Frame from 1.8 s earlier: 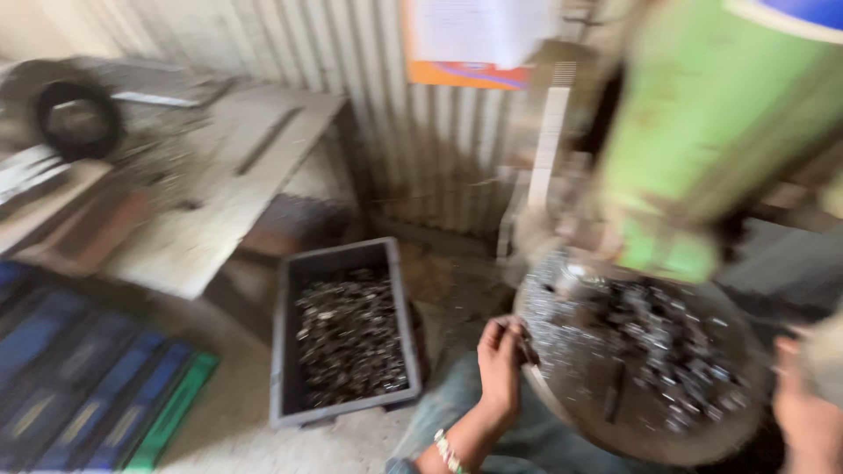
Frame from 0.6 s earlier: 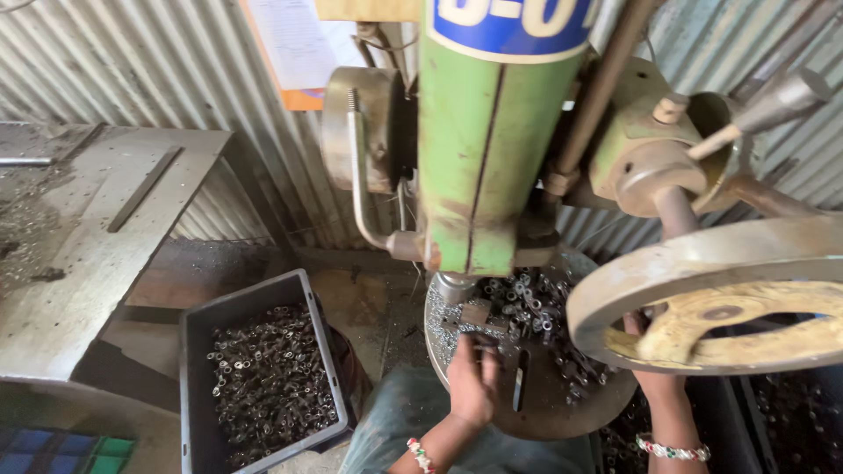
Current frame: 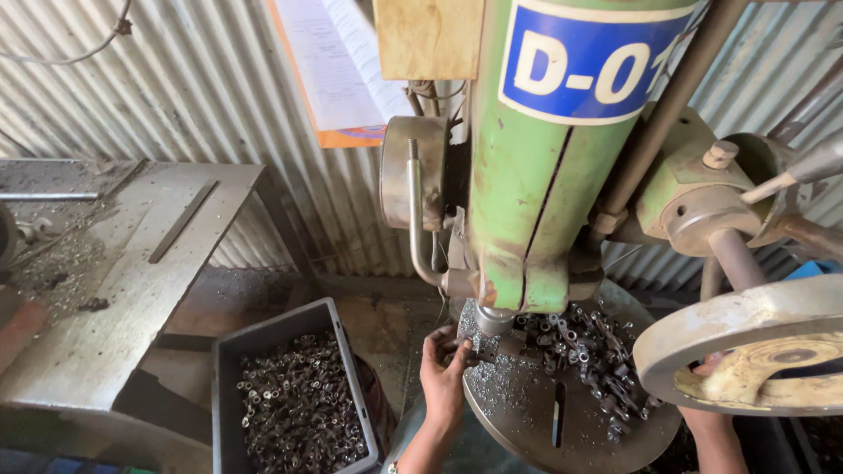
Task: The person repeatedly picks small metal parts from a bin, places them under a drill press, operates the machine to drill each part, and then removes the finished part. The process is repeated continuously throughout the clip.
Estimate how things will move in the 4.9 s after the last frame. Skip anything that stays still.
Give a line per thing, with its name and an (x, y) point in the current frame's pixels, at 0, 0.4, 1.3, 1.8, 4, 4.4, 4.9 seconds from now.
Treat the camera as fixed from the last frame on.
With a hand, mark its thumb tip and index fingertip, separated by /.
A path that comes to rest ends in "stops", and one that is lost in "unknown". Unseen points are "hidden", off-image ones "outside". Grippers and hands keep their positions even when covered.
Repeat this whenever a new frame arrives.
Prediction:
drill press feed lever: (711, 279) (711, 292) (722, 303) (728, 309) hidden hidden (717, 269)
small dark metal part with eyelet: (472, 353) (476, 347) (481, 344) (448, 335) hidden hidden hidden
left hand: (467, 342)/(459, 327) (467, 339)/(468, 332) (477, 334)/(478, 338) (440, 321)/(442, 335) (629, 472)/(658, 450) (649, 439)/(660, 415) (588, 427)/(603, 400)
right hand: (707, 343)/(703, 318) (741, 332)/(691, 315) (633, 216)/(657, 212) (685, 325)/(694, 326) unknown

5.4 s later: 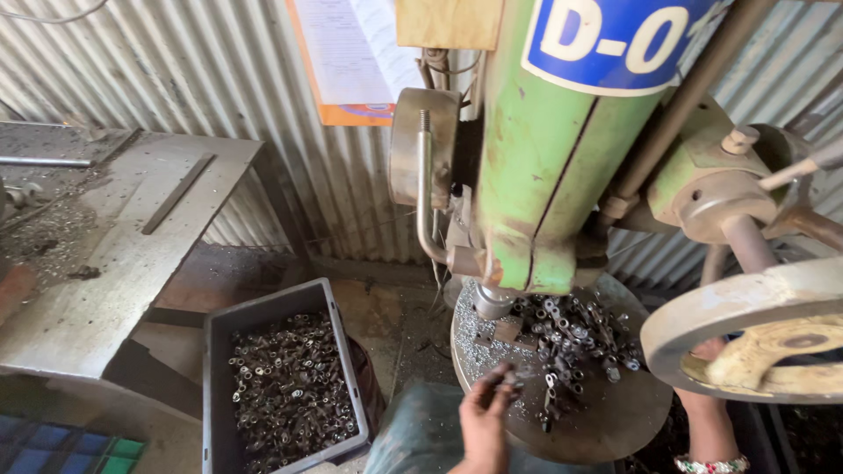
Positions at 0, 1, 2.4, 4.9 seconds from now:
drill press feed lever: (713, 265) (731, 293) (724, 294) (733, 277)
small dark metal part with eyelet: (511, 379) (476, 315) (470, 316) hidden
left hand: (508, 382)/(504, 363) (461, 324)/(467, 309) (467, 321)/(464, 315) (425, 340)/(435, 335)
right hand: (722, 315)/(690, 298) (675, 322)/(685, 328) (665, 326)/(682, 307) (677, 332)/(691, 339)

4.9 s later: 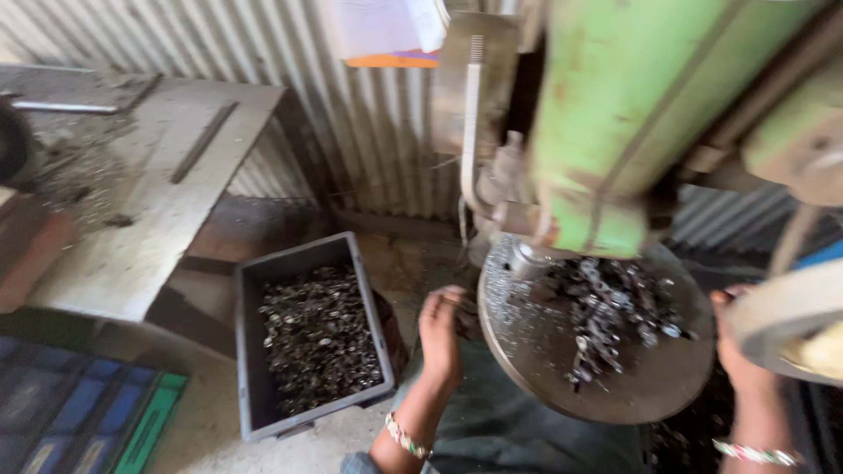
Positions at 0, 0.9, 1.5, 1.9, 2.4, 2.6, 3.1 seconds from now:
drill press feed lever: (792, 241) (783, 247) (778, 251) (779, 268) (779, 246) (778, 232) (782, 229)
small dark metal part with eyelet: hidden (480, 294) (499, 279) (504, 279) (505, 284) (496, 272) (496, 267)
left hand: (450, 295)/(460, 291) (482, 294)/(486, 290) (501, 283)/(500, 274) (498, 274)/(506, 270) (505, 278)/(506, 279) (492, 270)/(491, 274) (493, 256)/(488, 272)
right hand: (718, 297)/(733, 304) (698, 285)/(708, 294) (707, 277)/(724, 286) (713, 278)/(725, 286) (690, 163)/(702, 170) (712, 236)/(719, 241) (707, 266)/(726, 267)

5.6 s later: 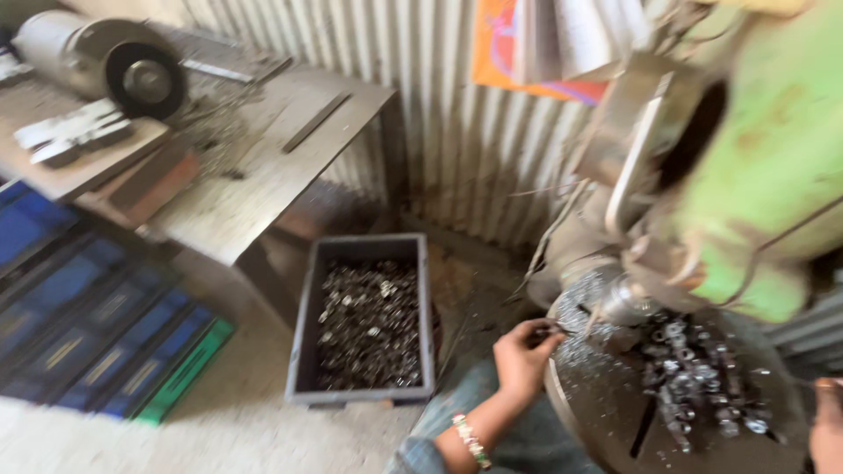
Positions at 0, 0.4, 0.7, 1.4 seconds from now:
small dark metal part with eyelet: (545, 333) (572, 316) (580, 321) (579, 317)
left hand: (564, 337)/(557, 324) (567, 316)/(574, 307) (577, 315)/(587, 315) (575, 313)/(574, 312)
right hand: (810, 366)/(824, 378) (820, 375)/(832, 392) (822, 381)/(835, 398) (825, 294)/(825, 310)

